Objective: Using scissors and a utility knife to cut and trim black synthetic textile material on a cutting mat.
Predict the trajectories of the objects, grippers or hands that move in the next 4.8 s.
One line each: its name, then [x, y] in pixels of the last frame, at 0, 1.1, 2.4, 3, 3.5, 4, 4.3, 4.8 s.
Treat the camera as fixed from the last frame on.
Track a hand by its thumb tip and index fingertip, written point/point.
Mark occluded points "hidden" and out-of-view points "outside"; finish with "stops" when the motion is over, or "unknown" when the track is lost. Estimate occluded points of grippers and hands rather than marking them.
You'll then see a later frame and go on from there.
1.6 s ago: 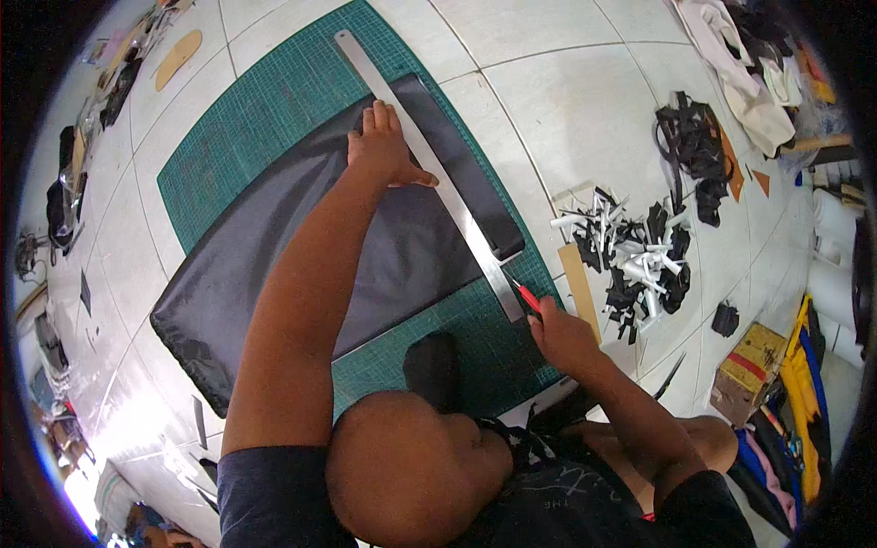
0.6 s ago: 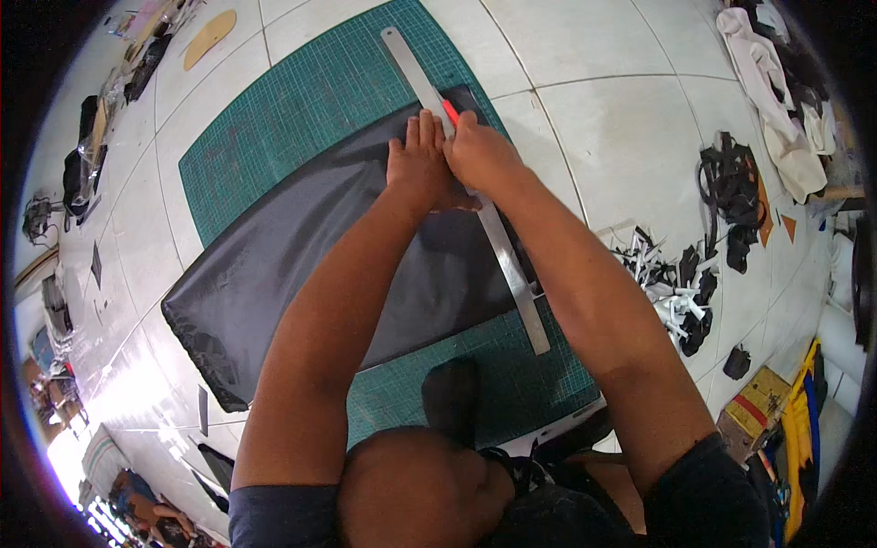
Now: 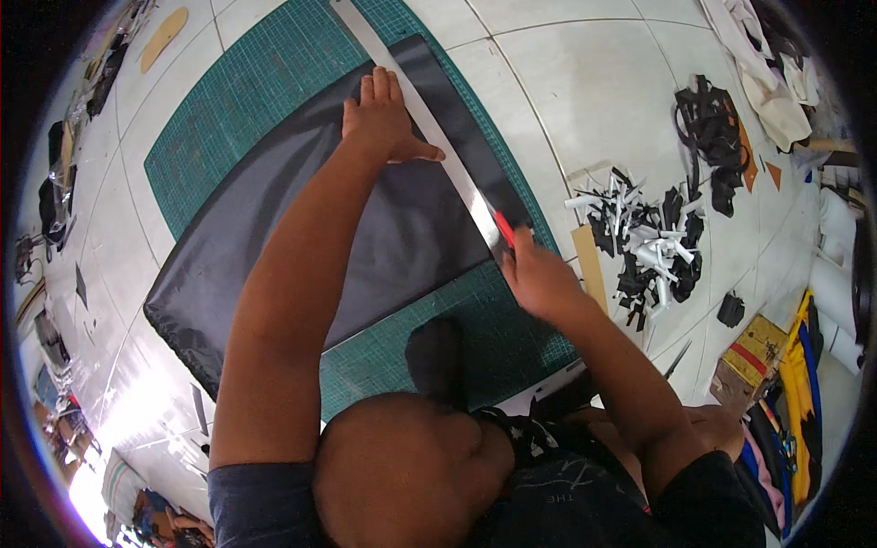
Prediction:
long steel ruler: [438, 144] [422, 151] [418, 156] [410, 152] [408, 153] [413, 157] [412, 162] [415, 170]
red utility knife: [504, 229] [492, 288] [606, 151] [417, 57] [414, 59] [425, 54] [555, 121] [526, 254]
tan cardboard strip template: [591, 269] [591, 269] [563, 198] [421, 130] [419, 130] [424, 127] [507, 189] [514, 304]
left hand: [437, 159]/[391, 72] [409, 149]/[370, 82] [390, 92]/[362, 59] [396, 148]/[365, 81] [393, 151]/[363, 83] [397, 151]/[364, 83] [397, 158]/[358, 82] [391, 154]/[354, 77]
right hand: [507, 258]/[520, 245] [483, 309]/[499, 286] [562, 164]/[573, 154] [404, 89]/[422, 85] [401, 90]/[418, 87] [404, 81]/[421, 77] [510, 156]/[519, 148] [509, 274]/[514, 267]

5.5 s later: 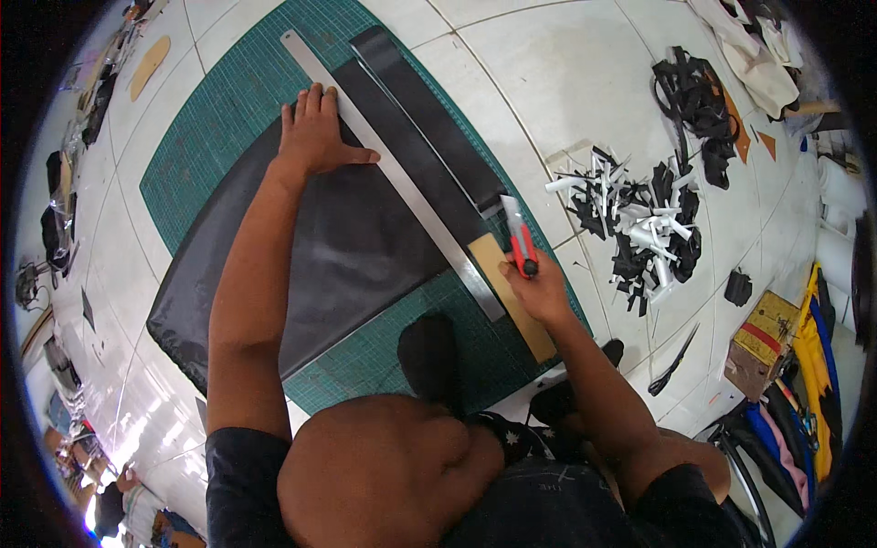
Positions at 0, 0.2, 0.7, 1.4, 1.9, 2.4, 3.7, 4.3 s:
red utility knife: [522, 242] [577, 248] [373, 105] [350, 87] [478, 256] [498, 255] [439, 201] [527, 298]
tan cardboard strip template: [511, 297] [537, 282] stops
left hand: [371, 157]/[327, 83] [371, 161]/[330, 83] [375, 161]/[328, 84] [374, 161]/[330, 81] [374, 159]/[325, 80] [372, 161]/[320, 85] [385, 156]/[331, 80] [370, 116]/[320, 72]
right hand: [503, 268]/[509, 259] [550, 255]/[561, 252] [384, 139]/[397, 121] [364, 116]/[374, 102] [489, 291]/[493, 268] [507, 294]/[518, 269] [451, 237]/[461, 212] [529, 329]/[537, 307]

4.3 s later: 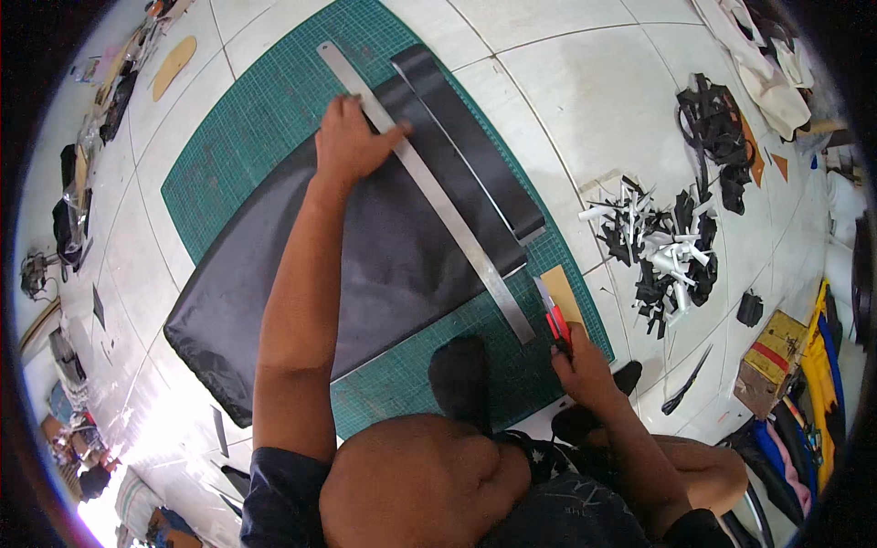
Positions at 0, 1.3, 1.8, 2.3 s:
long steel ruler: [426, 185] [406, 199] [410, 206] [409, 206]
red utility knife: [555, 321] [487, 311] [575, 280] [609, 270]
tan cardboard strip template: [547, 285] [547, 285] [567, 301] [580, 320]
left hand: [408, 136]/[357, 88] [359, 143]/[342, 120] [384, 156]/[343, 119] [396, 168]/[343, 114]
right hand: [557, 350]/[565, 330] [486, 331]/[501, 309] [555, 303]/[581, 291] [576, 283]/[591, 275]

